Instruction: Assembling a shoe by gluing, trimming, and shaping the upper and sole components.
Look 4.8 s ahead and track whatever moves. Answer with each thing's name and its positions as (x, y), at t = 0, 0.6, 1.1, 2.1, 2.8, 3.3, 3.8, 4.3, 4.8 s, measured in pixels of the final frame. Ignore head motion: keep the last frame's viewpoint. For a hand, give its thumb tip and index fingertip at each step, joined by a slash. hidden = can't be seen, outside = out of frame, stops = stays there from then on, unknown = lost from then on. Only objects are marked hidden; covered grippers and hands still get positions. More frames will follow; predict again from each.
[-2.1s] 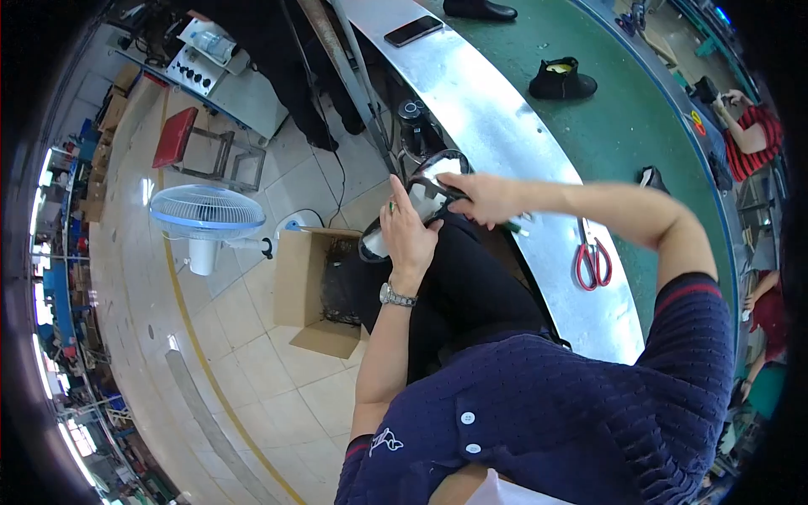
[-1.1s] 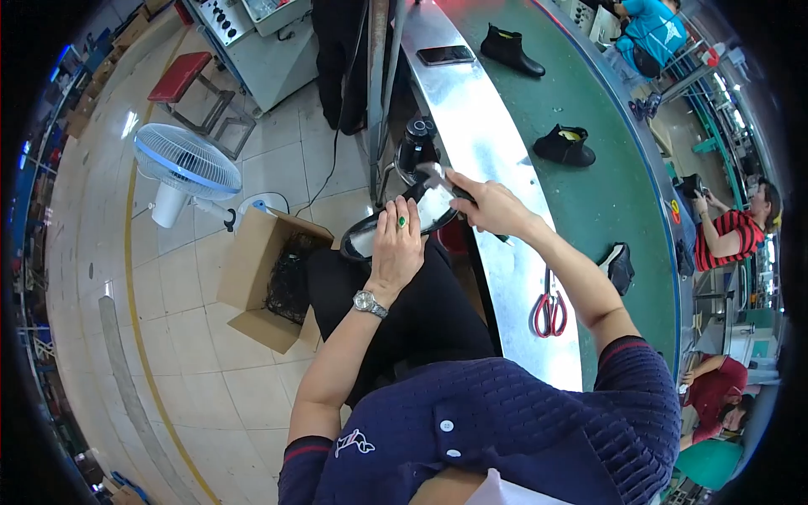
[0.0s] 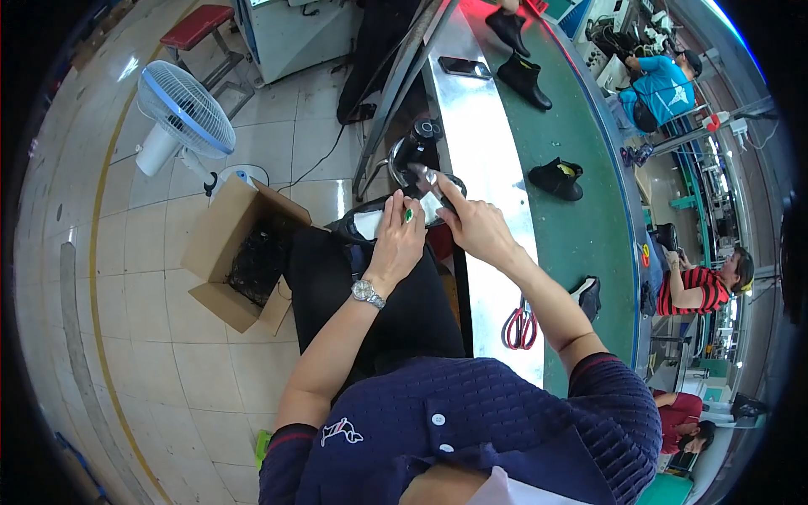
black ankle boot with white insole: (401, 215) (406, 209) (401, 202) (343, 275) (369, 277) (368, 274) (372, 279) stops
green-handled lasting pliers: (442, 196) (423, 204) (398, 204) (396, 274) (389, 301) (399, 298) (362, 227) (374, 235) (391, 265)
left hand: (421, 226)/(414, 201) (393, 229)/(393, 202) (368, 233)/(366, 192) (321, 274)/(316, 270) (351, 298)/(350, 277) (360, 267)/(354, 243) (366, 267)/(354, 240) (370, 276)/(353, 240) (368, 279)/(353, 247)
right hand: (444, 212)/(442, 173) (427, 225)/(419, 185) (405, 219)/(400, 180) (404, 297)/(383, 255) (408, 313)/(373, 288) (407, 311)/(381, 276) (374, 244)/(338, 211) (393, 257)/(360, 227) (406, 277)/(374, 247)

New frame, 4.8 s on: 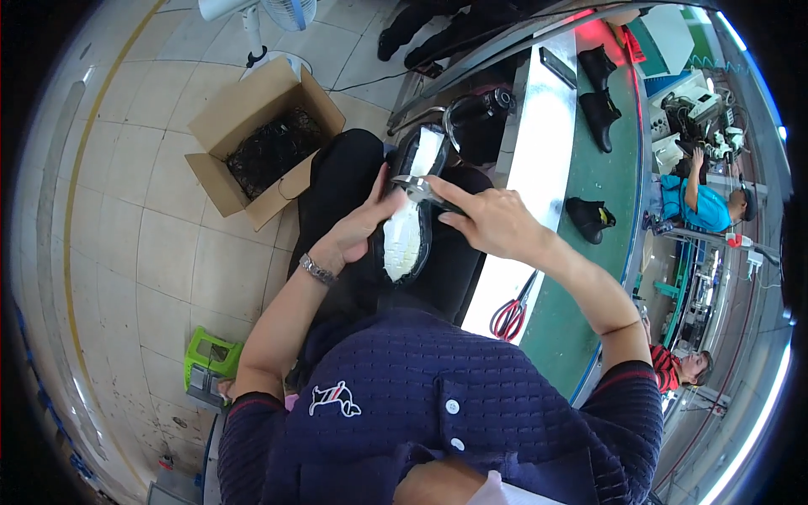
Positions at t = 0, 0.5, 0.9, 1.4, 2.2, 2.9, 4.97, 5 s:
black ankle boot with white insole: (412, 205) (415, 207) (421, 208) (420, 206) (409, 207) (395, 209) (386, 231) (387, 228)
green-handled lasting pliers: (439, 201) (433, 252) (445, 242) (417, 228) (391, 298) (422, 196) (469, 275) (474, 271)
left hand: (410, 205)/(396, 169) (377, 200)/(393, 182) (409, 218)/(391, 179) (405, 250)/(392, 182) (411, 279)/(407, 256) (399, 227)/(382, 176) (428, 202)/(419, 209) (428, 198)/(419, 206)
right hand: (449, 219)/(431, 175) (449, 259)/(410, 233) (452, 261)/(420, 219) (427, 245)/(401, 202) (415, 293)/(370, 292) (427, 214)/(412, 168) (449, 255)/(457, 286) (455, 246)/(457, 277)

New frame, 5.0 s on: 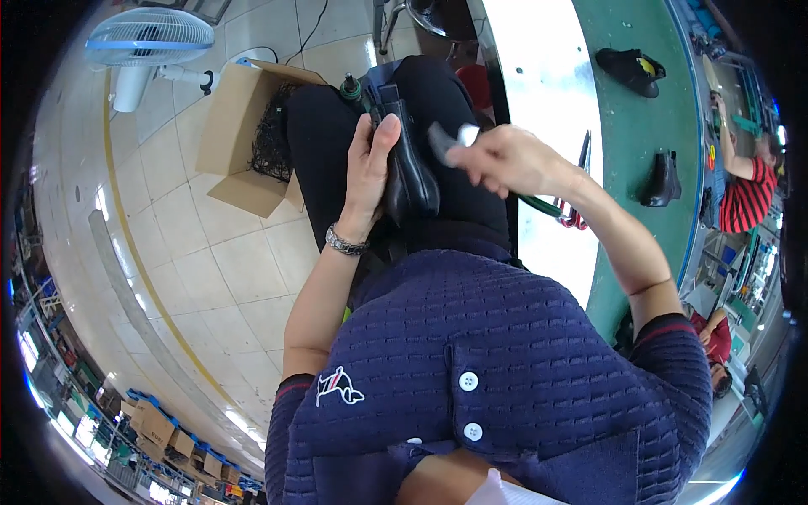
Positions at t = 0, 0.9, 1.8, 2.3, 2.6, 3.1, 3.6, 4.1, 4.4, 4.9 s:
black ankle boot with white insole: (401, 151) (409, 150) (531, 123) (649, 168) stops
black ankle boot with white insole: (630, 71) (630, 71) (630, 71) (630, 71) (637, 84) (649, 121) (386, 107) (356, 146) (357, 129) (379, 126)
green-handled lasting pliers: (492, 170) (546, 132) (546, 132) (546, 132) (546, 132) (546, 132) (543, 136) (541, 139) (493, 123) (391, 83)
left hand: (387, 116)/(392, 126) (403, 134)/(404, 120) (430, 51)/(459, 51) (396, 87)/(418, 72) (391, 110)/(413, 93) (517, 154)/(523, 52) (400, 186)/(357, 104) (344, 118)/(344, 115) (350, 92)/(332, 74) (341, 75)/(332, 51)
right hand: (451, 152)/(479, 184) (394, 121)/(404, 103) (584, 188)/(600, 149) (636, 98)/(645, 97) (623, 68)/(626, 72) (715, 108)/(701, 104) (518, 85)/(521, 65) (538, 143)/(543, 130) (481, 139)/(468, 94) (397, 91)/(402, 62)

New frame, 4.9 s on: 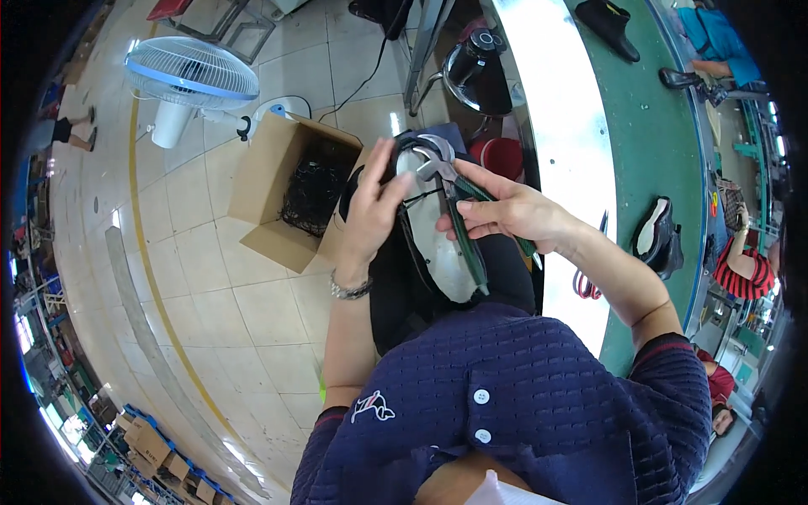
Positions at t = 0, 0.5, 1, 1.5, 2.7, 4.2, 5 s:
black ankle boot with white insole: (436, 225) (432, 228) (434, 223) (431, 215) (442, 214) (440, 203) (446, 135)
green-handled lasting pliers: (454, 196) (457, 190) (438, 157) (474, 128) (571, 178) (571, 178) (567, 167)
red-handled scissors: (591, 269) (591, 269) (591, 269) hidden (577, 237) (572, 249) (591, 273)
left hand: (403, 174)/(391, 144) (402, 159)/(403, 137) (403, 155)/(403, 139) (398, 152)/(398, 133) (418, 199)/(414, 188) (281, 205)/(273, 203) (484, 122)/(481, 99)
right hand: (459, 204)/(455, 164) (460, 209)/(449, 163) (452, 181)/(434, 129) (478, 161)/(473, 108) (573, 238)/(567, 217) (554, 244)/(560, 242) (550, 178)/(571, 158)

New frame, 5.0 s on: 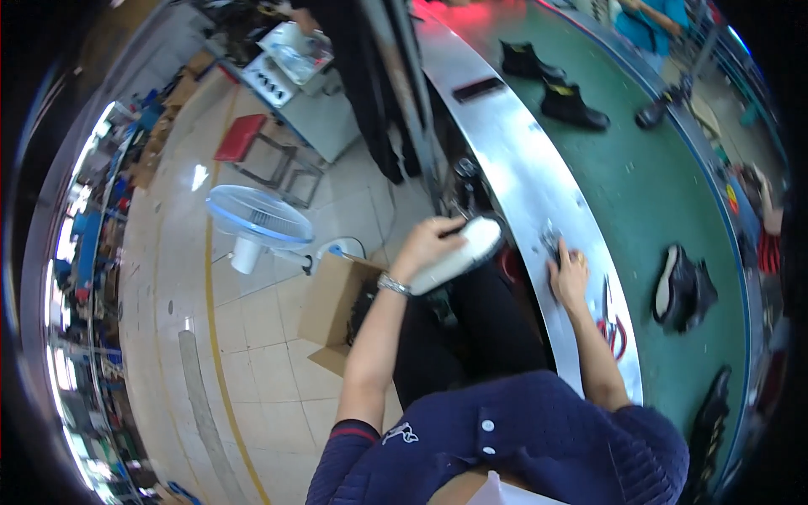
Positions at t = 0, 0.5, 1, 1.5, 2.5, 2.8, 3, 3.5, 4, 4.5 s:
green-handled lasting pliers: (555, 250) (517, 259) (490, 261) (485, 212) (477, 240) (466, 239) (473, 254) (454, 258) (447, 259) (430, 261)
left hand: (463, 239)/(461, 221) (448, 219)/(437, 224) (469, 281)/(450, 237) (468, 279)/(457, 246) (470, 275)/(456, 246) (471, 276)/(454, 249) (470, 277)/(450, 245) (450, 281)/(436, 257) (450, 282)/(433, 255) (432, 293)/(414, 260)
right hand: (550, 265)/(563, 241) (515, 270)/(508, 236) (493, 277)/(485, 246) (491, 231)/(480, 192) (490, 253)/(476, 222) (482, 256)/(468, 221) (485, 266)/(473, 235) (476, 271)/(452, 231) (467, 276)/(448, 240) (444, 277)/(433, 239)

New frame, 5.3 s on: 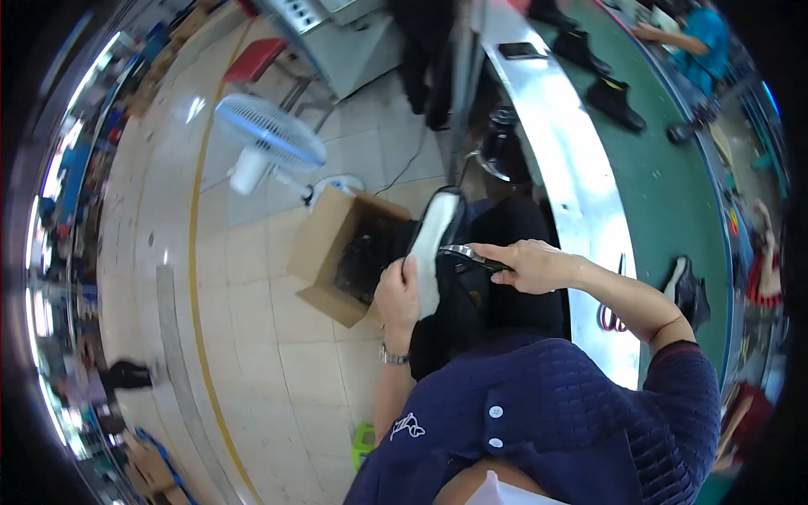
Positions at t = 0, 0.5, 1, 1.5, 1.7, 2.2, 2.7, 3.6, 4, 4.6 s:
black ankle boot with white insole: (436, 252) (463, 258) stops
green-handled lasting pliers: (477, 259) (468, 261) (468, 273) (439, 224) (436, 209) (444, 247) (496, 275) (439, 279) (473, 284) (454, 294)
left hand: (412, 258)/(408, 262) (448, 274)/(444, 279) (421, 252)/(454, 248) (449, 253)/(450, 234) (448, 248)/(451, 233) (457, 269)/(449, 240) (426, 273)/(470, 259) (459, 290)/(463, 270) (416, 289)/(462, 269) (442, 284)/(432, 261)
right hand: (500, 279)/(478, 247) (492, 269)/(457, 250) (486, 280)/(457, 259) (455, 238)/(417, 204) (462, 223)/(424, 197) (473, 256)/(436, 233) (508, 283)/(458, 287) (485, 275)/(427, 267) (503, 269)/(452, 277) (489, 295)/(441, 283)

